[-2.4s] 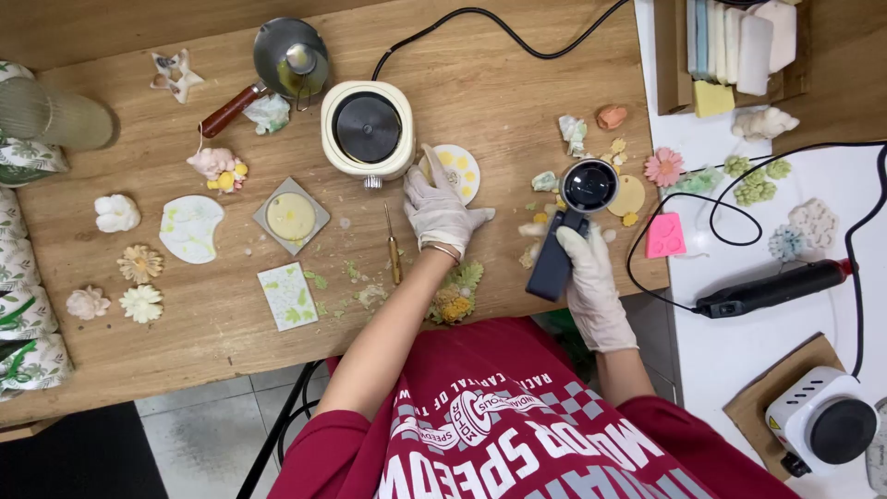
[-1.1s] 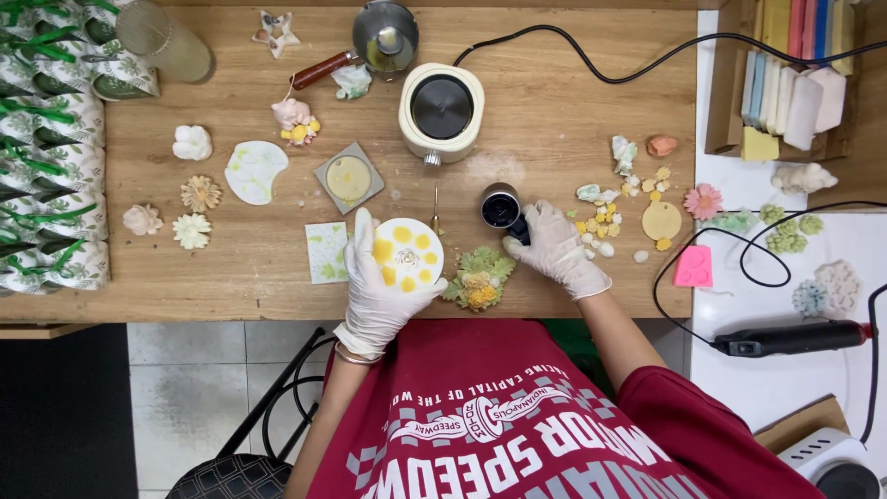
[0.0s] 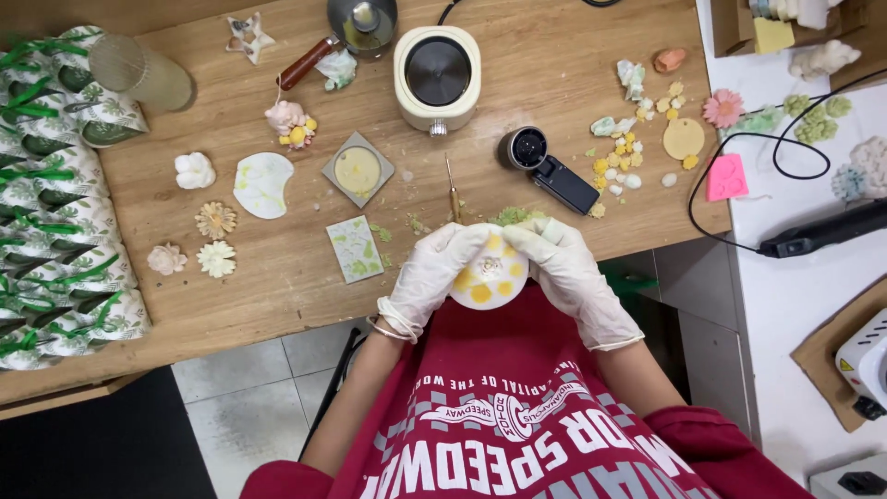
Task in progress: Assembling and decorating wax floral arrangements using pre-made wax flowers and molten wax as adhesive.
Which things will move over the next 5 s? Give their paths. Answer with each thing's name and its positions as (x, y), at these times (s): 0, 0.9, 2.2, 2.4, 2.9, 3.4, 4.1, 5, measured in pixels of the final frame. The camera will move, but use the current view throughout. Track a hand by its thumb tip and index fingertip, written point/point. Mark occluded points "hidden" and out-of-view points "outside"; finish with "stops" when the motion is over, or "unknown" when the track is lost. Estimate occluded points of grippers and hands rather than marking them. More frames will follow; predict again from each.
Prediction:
round white silicone mold with yellow wax: (488, 268) (510, 237) (524, 237) (497, 251) (485, 267) stops
black handheld folding fan: (546, 168) (525, 182) (503, 174) (503, 174) (502, 179) (499, 179) (499, 176) (494, 155)
left hand: (480, 240)/(488, 236) (485, 216)/(488, 216) (505, 213)/(512, 216) (474, 252)/(474, 222) (464, 253)/(444, 237) (462, 255)/(457, 242) (463, 259)/(456, 248) (459, 235)/(457, 245)
right hand: (516, 232)/(509, 234) (516, 206)/(544, 185) (539, 204)/(529, 207) (535, 183)/(535, 187) (506, 204)/(510, 189) (507, 205)/(510, 190) (507, 208)/(513, 191) (513, 198)/(520, 176)

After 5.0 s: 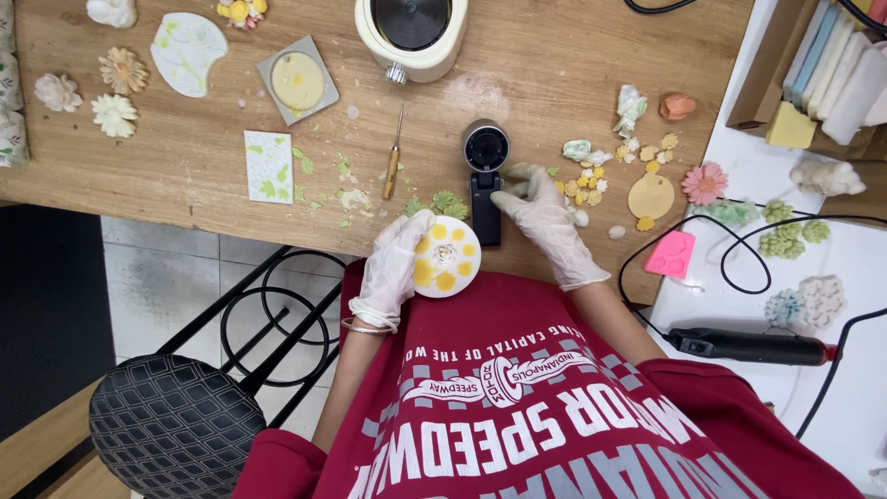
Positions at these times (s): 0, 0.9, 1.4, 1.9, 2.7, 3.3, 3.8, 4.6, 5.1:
round white silicone mold with yellow wax: (442, 256) (482, 246) (483, 246) (485, 248) (490, 250) (492, 253) (493, 254) (467, 233) (441, 214)
small yellow wax flower: hidden (485, 217) (486, 217) (488, 219) (492, 222) (494, 224) (496, 226) (461, 206) (448, 187)
left hand: (423, 216)/(420, 222) (469, 201)/(475, 215) (471, 202)/(476, 214) (473, 203)/(481, 211) (478, 203)/(486, 210) (480, 206)/(489, 204) (480, 210)/(491, 208) (441, 192)/(446, 188) (434, 168)/(439, 186)
right hand: (496, 194)/(513, 172) (504, 203)/(496, 208) (506, 204)/(496, 208) (503, 205)/(490, 208) (508, 206)/(496, 204) (507, 208)/(496, 207) (510, 208)/(495, 212) (485, 226)/(501, 179) (440, 212)/(452, 182)

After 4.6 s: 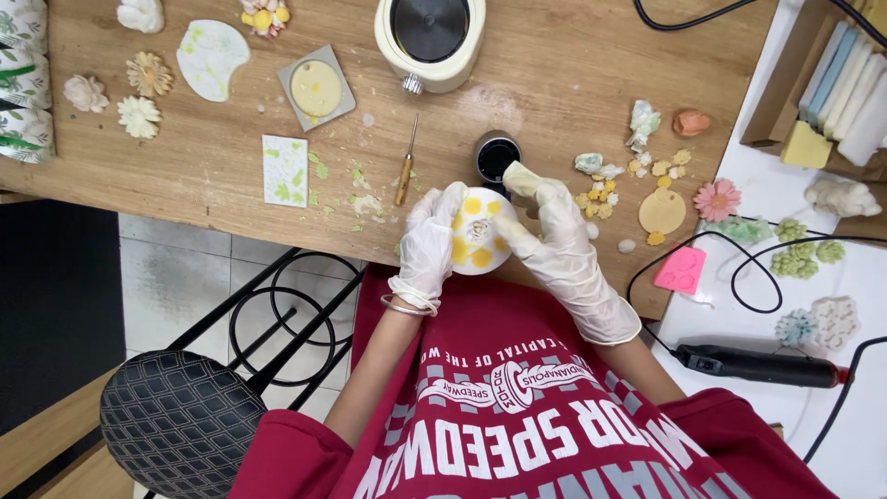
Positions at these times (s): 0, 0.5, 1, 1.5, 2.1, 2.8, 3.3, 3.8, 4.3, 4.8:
round white silicone mold with yellow wax: (478, 231) (455, 211) (445, 219) (443, 226) (443, 226) (457, 221) (421, 255) (413, 227) (381, 171) (371, 200)
small yellow wax flower: (473, 205) (455, 185) (446, 197) (443, 205) (438, 207) (492, 185) (559, 133) (543, 144) stops
left hand: (453, 191)/(458, 187) (449, 166)/(453, 184) (445, 179)/(449, 184) (445, 183)/(447, 185) (445, 183)/(452, 183) (449, 171)/(446, 194) (386, 218)/(397, 219) (380, 204)/(386, 195) (365, 143)/(351, 144) outside
right hand: (497, 225)/(514, 178) (454, 209)/(468, 179) (443, 209)/(459, 187) (442, 216)/(454, 197) (442, 216)/(454, 195) (522, 193)/(517, 185) (558, 131)/(567, 136) (593, 107)/(595, 97) (519, 234)/(523, 217) (514, 277)/(522, 260)

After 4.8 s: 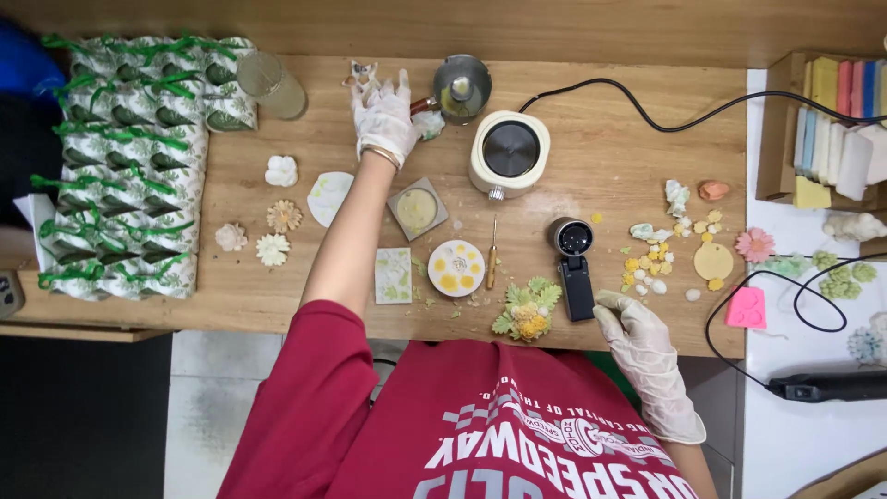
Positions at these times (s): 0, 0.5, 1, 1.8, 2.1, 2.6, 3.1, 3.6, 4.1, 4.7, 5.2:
round white silicone mold with yellow wax: (456, 268) (456, 268) (456, 268) (450, 262) (453, 256) (470, 269) (463, 299) (438, 312) (482, 293) (531, 279) (531, 277)
metal melting pot with wooden handle: (460, 87) (479, 79) (521, 135) (512, 129) stops
small yellow wax flower: hidden hidden hidden hidden hidden hidden hidden hidden (479, 265) (530, 252) (530, 252)
left hand: (423, 121)/(400, 66) (433, 127)/(413, 131) (491, 195)/(466, 175) (467, 293)/(411, 238) (470, 288)/(423, 223) (494, 300)/(434, 236) (418, 272)/(452, 266) (395, 292)/(428, 286) (448, 288)/(447, 252) (514, 243)/(521, 249) (515, 242)/(524, 243)
right hand: (599, 313)/(603, 298) (597, 314)/(600, 301) (588, 299)/(590, 285) (551, 306)/(550, 291) (550, 303)/(549, 286) (537, 270)/(539, 249) (484, 250)/(468, 261) (480, 190)/(476, 190) (510, 223)/(488, 236) (551, 245)/(538, 242) (545, 243)/(538, 238)

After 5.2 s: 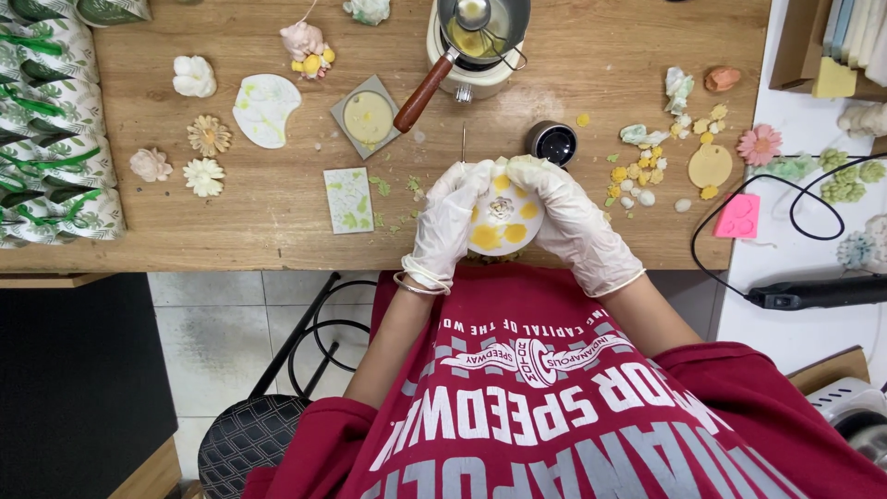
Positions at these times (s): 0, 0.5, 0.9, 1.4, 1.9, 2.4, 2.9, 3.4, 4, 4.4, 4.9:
left hand: (482, 171)/(494, 172) (489, 172)/(499, 174) (474, 173)/(479, 164) (474, 173)/(482, 172) (484, 179)/(489, 182) (489, 182)/(490, 191) (488, 182)/(489, 192) (486, 180)/(493, 192) (488, 182)/(497, 190) (483, 184)/(495, 182) (476, 177)/(493, 181)
right hand: (518, 171)/(510, 165) (519, 170)/(508, 165) (515, 168)/(534, 132) (492, 186)/(500, 157) (496, 196)/(505, 169) (501, 196)/(508, 170) (495, 200)/(506, 182) (495, 201)/(507, 184) (498, 200)/(513, 185) (494, 194)/(509, 177) (493, 189)/(509, 169)

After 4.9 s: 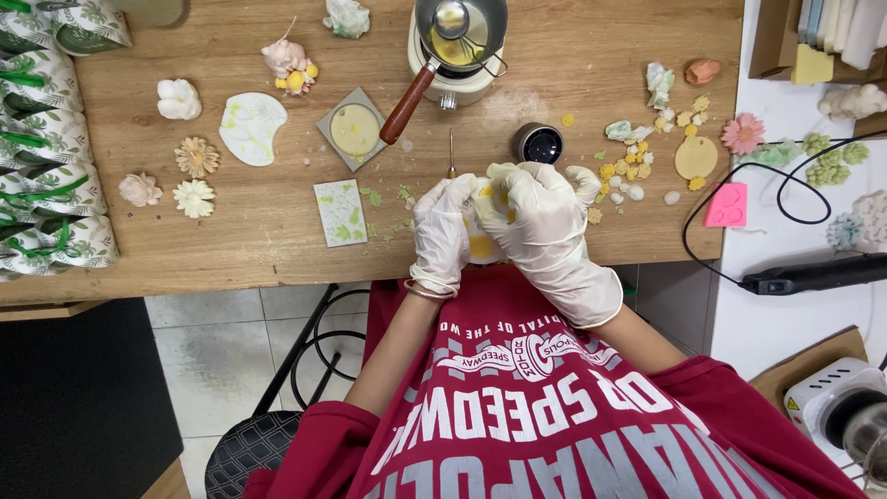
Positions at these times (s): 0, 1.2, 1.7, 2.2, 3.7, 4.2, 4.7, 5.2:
round white silicone mold with yellow wax: (484, 222) (490, 222) (467, 236) (471, 251) (540, 217) (543, 216) (527, 185) (533, 198)
small yellow wax flower: (486, 191) (500, 183) (596, 127) (576, 128) stops
left hand: (462, 185)/(479, 187) (473, 187)/(481, 185) (453, 230)/(444, 202) (444, 233)/(440, 221) (537, 169)/(540, 174) (538, 163)/(550, 174) (511, 146)/(513, 154) (521, 158)/(522, 161)
right hand: (478, 198)/(493, 178) (501, 190)/(507, 187) (598, 128)/(602, 135) (583, 111)/(594, 108) (570, 167)/(557, 163) (570, 159)/(553, 160) (524, 184)/(548, 154) (528, 181)/(549, 158)

